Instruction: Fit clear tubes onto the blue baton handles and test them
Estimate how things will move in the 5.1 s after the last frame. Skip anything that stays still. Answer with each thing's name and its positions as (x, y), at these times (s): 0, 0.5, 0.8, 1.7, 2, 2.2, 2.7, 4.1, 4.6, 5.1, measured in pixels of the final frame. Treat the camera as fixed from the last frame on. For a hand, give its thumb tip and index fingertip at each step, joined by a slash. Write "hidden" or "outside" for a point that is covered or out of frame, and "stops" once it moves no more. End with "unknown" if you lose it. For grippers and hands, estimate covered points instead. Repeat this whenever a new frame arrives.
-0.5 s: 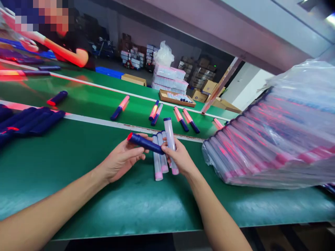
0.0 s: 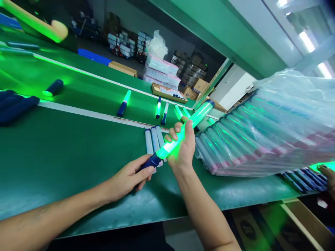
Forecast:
clear tube with pink end: (186, 128) (181, 130) (183, 135) hidden (151, 87) (130, 88) (138, 84) stops
blue baton handle: (147, 167) (134, 181) (136, 188) (147, 169) (130, 130) (127, 120) (120, 90) stops
clear tube with pink end: (160, 137) (160, 137) (160, 137) (160, 137) (160, 137) (162, 144) (191, 127) (213, 124) (153, 116) (121, 84)
blue baton handle: (53, 89) (53, 89) (53, 89) (53, 89) (53, 89) (53, 89) (155, 123) (157, 177) hidden (105, 110)
clear tube with pink end: (155, 142) (155, 142) (155, 142) (155, 142) (155, 142) (155, 142) (155, 142) (155, 142) (155, 142) (132, 155)
left hand: (155, 168)/(156, 168) (153, 167)/(158, 173) (151, 169)/(160, 178) (143, 164)/(149, 168) (136, 109)/(135, 119) (136, 99)/(127, 95) (152, 125)/(151, 123) (150, 169)/(155, 160) (143, 163)/(147, 163) (114, 93)/(111, 96)
right hand: (190, 118)/(184, 119) (189, 120)/(183, 120) (187, 126)/(181, 124) (159, 122)/(158, 114) (157, 130)/(160, 121) (158, 142)/(159, 136) (186, 126)/(183, 124) (211, 110)/(199, 105) (155, 116)/(155, 113) (134, 145)/(134, 138)

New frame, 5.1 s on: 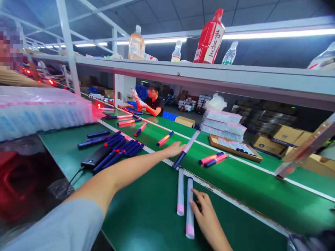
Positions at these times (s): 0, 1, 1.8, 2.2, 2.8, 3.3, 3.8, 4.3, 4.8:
clear tube with pink end: (192, 142) (225, 170) (225, 170) (225, 170) (225, 170) (225, 170) (225, 170) hidden hidden
blue baton handle: (179, 160) (224, 184) (224, 184) (224, 184) (224, 184) (224, 184) hidden hidden hidden
clear tube with pink end: (190, 208) (274, 232) (280, 226) (272, 218) (254, 220) (202, 153) stops
blue baton handle: hidden (207, 249) (201, 238) (206, 238) (208, 243) (202, 168) stops
clear tube with pink end: (181, 191) (181, 191) (181, 191) (181, 191) (181, 191) (214, 194) (224, 188) (261, 205) (268, 208)
blue baton handle: hidden hidden hidden hidden (136, 133) (136, 133) (168, 171) (222, 235) (219, 245)
left hand: (185, 146)/(182, 147) outside/(230, 247) outside/(226, 248) outside/(231, 244) outside/(222, 249) (185, 135)/(184, 134) unknown
right hand: (194, 198)/(193, 189) (284, 216)/(276, 211) (280, 216)/(277, 214) (275, 219)/(267, 205) (233, 212)/(230, 204) (215, 201)/(218, 194) (223, 195)/(223, 191) (261, 196)/(255, 191) (265, 201)/(259, 195)

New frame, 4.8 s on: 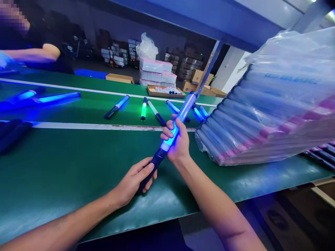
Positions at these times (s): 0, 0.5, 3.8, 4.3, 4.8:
plastic bag of tubes: (272, 108) (272, 108) (272, 108) (274, 106) (288, 101)
left hand: (156, 163)/(158, 169) (153, 163)/(156, 169) outside unknown
right hand: (176, 118)/(174, 117) (173, 121)/(172, 120) outside outside outside

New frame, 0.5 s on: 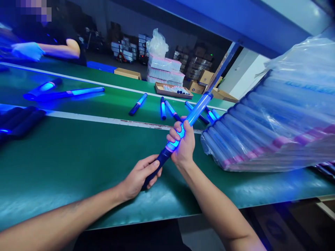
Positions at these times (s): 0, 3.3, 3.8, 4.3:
plastic bag of tubes: (277, 115) (277, 115) (288, 116) (303, 112)
right hand: (185, 121)/(184, 119) outside outside outside

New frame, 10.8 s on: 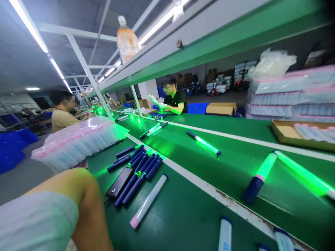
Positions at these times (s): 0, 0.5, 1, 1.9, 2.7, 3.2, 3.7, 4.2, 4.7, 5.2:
clear tube with pink end: (149, 201) (149, 201) (164, 213) outside stops
clear tube with pink end: (225, 236) (225, 236) (225, 236) outside outside outside outside hidden hidden (217, 165)
blue baton handle: hidden hidden hidden (195, 239) outside outside outside outside outside (191, 204)

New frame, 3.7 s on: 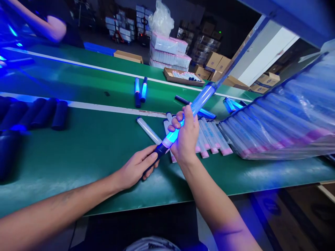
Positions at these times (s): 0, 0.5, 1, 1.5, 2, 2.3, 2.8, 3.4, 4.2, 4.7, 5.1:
clear tube with pink end: (149, 131) (149, 131) (149, 131) (149, 131) (162, 140) (165, 132) (165, 132) (165, 132) (165, 132) (165, 132) (165, 141)
clear tube with pink end: (189, 115) (191, 115) (181, 118) (134, 93) (113, 80) stops
blue baton handle: (153, 159) (152, 156) (152, 160) (120, 121) (97, 93) stops
clear tube with pink end: (172, 150) (172, 150) (172, 150) (172, 150) (171, 140) (180, 130) (202, 121) (206, 119) (200, 106) (171, 87) (162, 82)
blue baton handle: hidden hidden hidden hidden hidden hidden (166, 151) (169, 156) (160, 156) (152, 134) (148, 123)
left hand: (159, 153)/(161, 158) (158, 155)/(163, 147) (157, 155)/(164, 158) (146, 104)/(145, 101) (166, 128)/(162, 120) (97, 113)/(91, 107) (170, 151)/(169, 141) (175, 153)/(176, 154) (172, 160)/(176, 147) (175, 174)/(178, 165) (157, 99)/(155, 101)
right hand: (189, 106)/(186, 113) (215, 77)/(198, 79) (181, 85)/(174, 88) (166, 134)/(168, 126) (167, 130)/(169, 124) (177, 120)/(175, 114) (211, 107)/(204, 105) (210, 110)/(201, 111) (222, 87)/(207, 84) unknown

